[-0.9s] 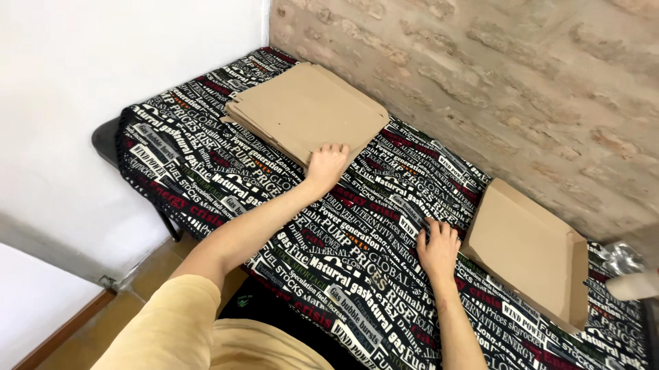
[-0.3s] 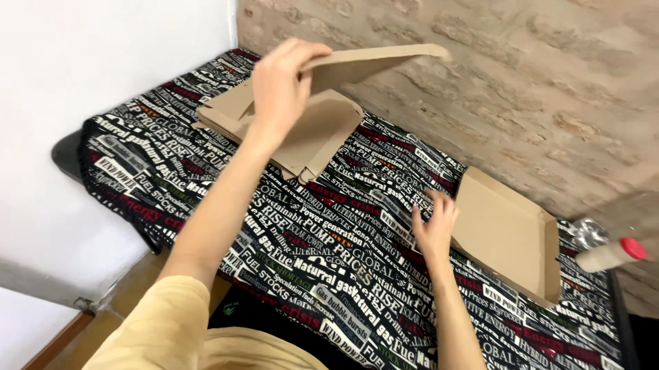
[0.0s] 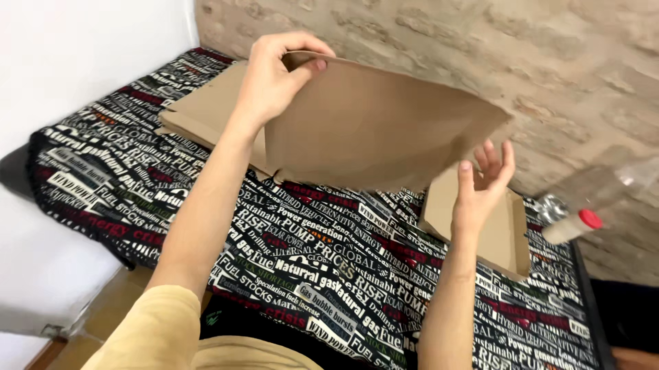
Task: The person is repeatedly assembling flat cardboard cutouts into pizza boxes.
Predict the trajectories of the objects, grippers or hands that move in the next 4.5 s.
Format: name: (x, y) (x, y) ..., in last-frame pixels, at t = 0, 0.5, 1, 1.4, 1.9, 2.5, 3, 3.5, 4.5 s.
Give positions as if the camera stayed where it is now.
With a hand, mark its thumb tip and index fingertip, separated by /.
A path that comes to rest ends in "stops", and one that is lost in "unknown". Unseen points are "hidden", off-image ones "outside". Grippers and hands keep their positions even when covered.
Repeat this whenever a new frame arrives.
brown cardboard pizza box cutout: (371, 125) (389, 162) (398, 153) (402, 152) (405, 155) (397, 153) (392, 170) (387, 166) (388, 172)
left hand: (320, 59)/(331, 58) (364, 99)/(372, 77) (348, 124)/(340, 86) (344, 121)/(339, 93) (341, 148)/(330, 112) (394, 188)/(395, 178) (411, 141)/(435, 136) (405, 139)/(425, 136) (387, 114)/(375, 85)
right hand: (465, 162)/(501, 145) (478, 168)/(490, 161) (457, 179)/(469, 171) (460, 175)/(478, 165) (457, 177)/(472, 167) (452, 171)/(476, 156) (498, 176)/(489, 160) (458, 176)/(469, 147) (474, 181)/(479, 154)

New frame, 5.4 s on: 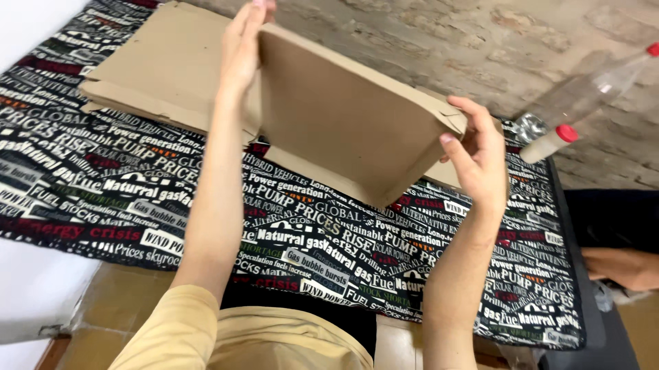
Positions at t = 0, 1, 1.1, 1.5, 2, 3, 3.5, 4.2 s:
brown cardboard pizza box cutout: (348, 118) (405, 110) (427, 111) (532, 142) (505, 164) (477, 139) (469, 135) (473, 141)
left hand: (259, 1)/(270, 2) (314, 40)/(316, 71) (328, 45)/(335, 71) (491, 109)/(473, 82) (458, 139)/(477, 124) (419, 154)/(434, 133) (423, 155)/(432, 143) (432, 169)/(428, 157)
right hand: (445, 134)/(452, 100) (527, 124)/(528, 119) (553, 131)/(556, 121) (638, 171)/(650, 159) (596, 201)/(607, 191) (525, 184)/(548, 177) (506, 188)/(515, 186) (517, 178)/(530, 192)

